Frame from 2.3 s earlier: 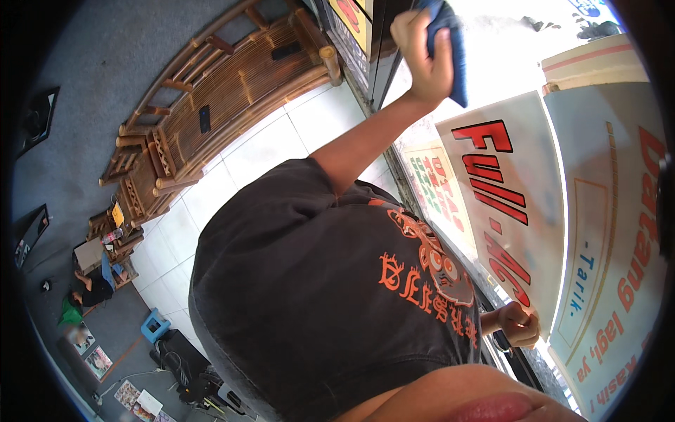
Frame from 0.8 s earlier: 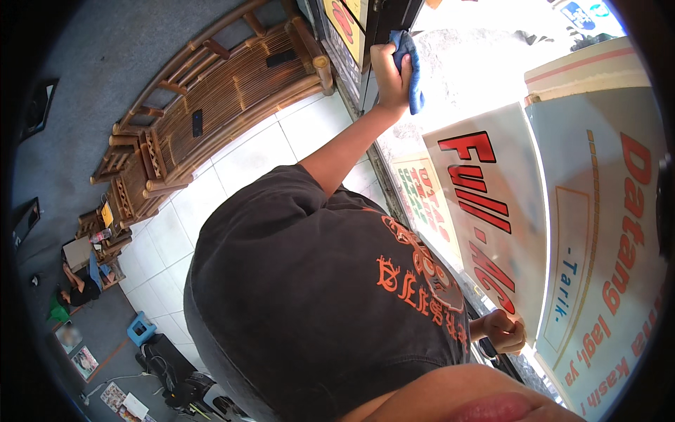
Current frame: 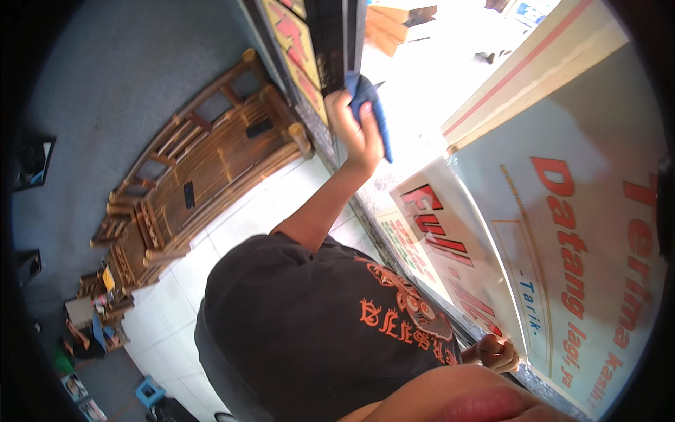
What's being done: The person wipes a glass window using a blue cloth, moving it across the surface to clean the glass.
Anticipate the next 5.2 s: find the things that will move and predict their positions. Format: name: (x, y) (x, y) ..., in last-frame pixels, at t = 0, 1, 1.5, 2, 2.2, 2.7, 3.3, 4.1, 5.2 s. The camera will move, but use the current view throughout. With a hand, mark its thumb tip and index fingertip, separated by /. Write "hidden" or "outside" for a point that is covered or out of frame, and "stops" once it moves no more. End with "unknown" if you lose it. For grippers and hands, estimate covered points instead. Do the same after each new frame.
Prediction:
blue cloth: (370, 111) (375, 145) (364, 179) (360, 174) (361, 170) (327, 197) (311, 196) (346, 194) (595, 379)
left hand: (369, 104)/(355, 90) (372, 142)/(368, 120) (339, 177)/(365, 113) (335, 172)/(368, 120) (333, 178)/(359, 125) (319, 189)/(340, 169) (306, 183)/(313, 175) (333, 176)/(348, 159) (318, 135)/(329, 133)
right hand: (509, 346)/(508, 342) (366, 206)/(397, 190) (356, 213)/(375, 214) (363, 194)/(378, 184) (360, 199)/(378, 184) (330, 211)/(344, 201) (313, 236)/(352, 154) (345, 221)/(375, 168) (595, 351)/(593, 397)

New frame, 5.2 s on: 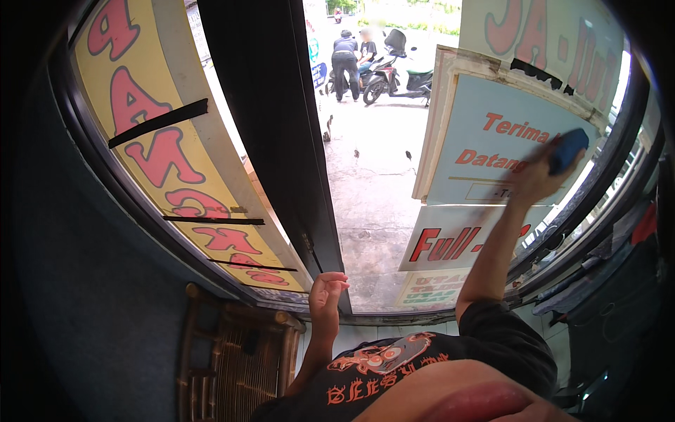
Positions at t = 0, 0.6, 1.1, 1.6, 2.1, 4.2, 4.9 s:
blue cloth: (566, 151) (351, 180) (411, 60) (356, 244) (404, 285) (461, 205) (566, 209)
left hand: (337, 283)/(340, 276) (351, 281)/(354, 275) (347, 282)/(352, 278) (345, 288)/(349, 283) (350, 217)/(341, 182) (389, 267)/(367, 243) (416, 252)/(384, 236)
right hand: (549, 153)/(578, 150) (370, 196)/(344, 172) (414, 87)/(398, 32) (371, 260)/(345, 240) (418, 298)/(404, 272) (460, 219)/(455, 207) (562, 210)/(574, 199)

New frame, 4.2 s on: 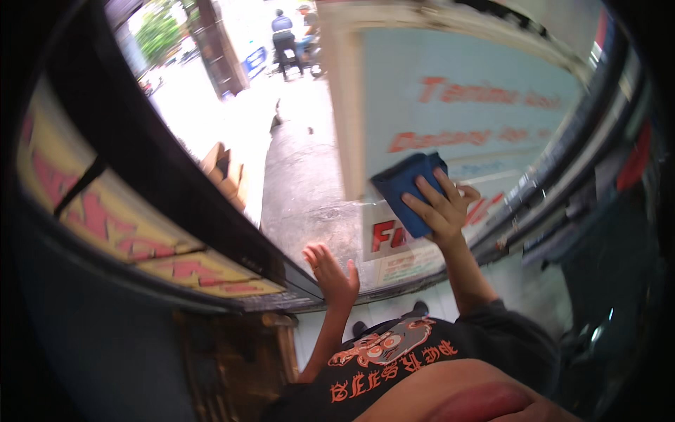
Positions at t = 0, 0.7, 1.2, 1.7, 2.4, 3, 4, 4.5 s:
blue cloth: (412, 191) (545, 167) (528, 188) (563, 172) (554, 192) (566, 165) (560, 195) (574, 154)
left hand: (351, 263)/(319, 243) (372, 247)/(331, 238) (468, 233)/(469, 210) (461, 199)/(440, 183) (460, 201)/(450, 182) unknown
right hand: (413, 208)/(404, 195) (540, 169)/(553, 156) (523, 196)/(530, 182) (555, 176)/(563, 167) (554, 193)/(560, 182) (564, 166)/(573, 158) (555, 196)/(565, 189) (570, 157)/(577, 147)

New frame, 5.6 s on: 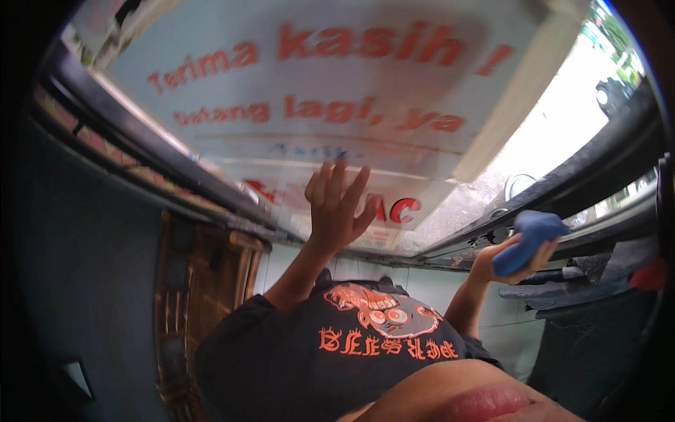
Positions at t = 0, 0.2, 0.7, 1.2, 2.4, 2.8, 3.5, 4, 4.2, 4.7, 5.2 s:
blue cloth: (527, 241) (517, 194) (318, 167) (237, 128) (150, 108) (164, 147) (154, 134) (147, 136) (121, 89) (146, 118) (190, 153)
left hand: (372, 200)/(358, 166) (318, 207)/(302, 173) (251, 222)/(232, 199) (231, 225)/(215, 204) (192, 203)/(167, 190) (215, 196)/(183, 171) (214, 202)/(188, 175) (215, 207)/(191, 179) (213, 211)/(191, 184) (220, 212)/(198, 184) (219, 220)/(196, 186)
right hand: (526, 232)/(551, 234) (502, 183)/(550, 185) (323, 173)/(306, 154) (220, 127)/(207, 95) (162, 116)/(138, 100) (169, 155)/(154, 149) (163, 134)/(146, 138) (156, 128)/(138, 134) (135, 83)/(106, 88) (159, 115)/(132, 105) (207, 143)/(178, 134)

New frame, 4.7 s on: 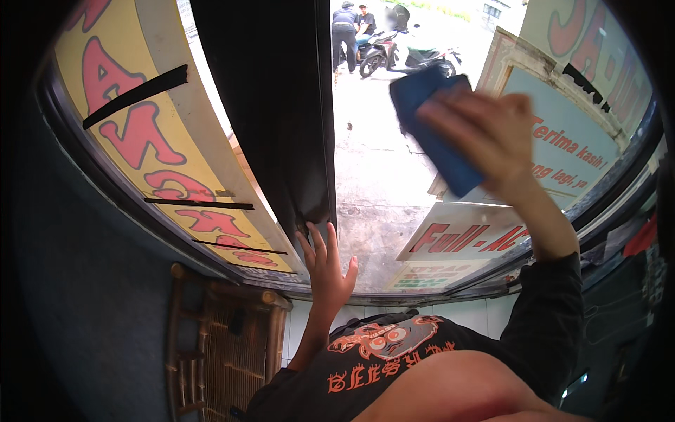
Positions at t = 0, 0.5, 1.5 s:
blue cloth: (440, 129) (443, 186) (552, 190)
right hand: (456, 135)/(444, 104) (458, 179)/(459, 164) (542, 205)/(571, 189)

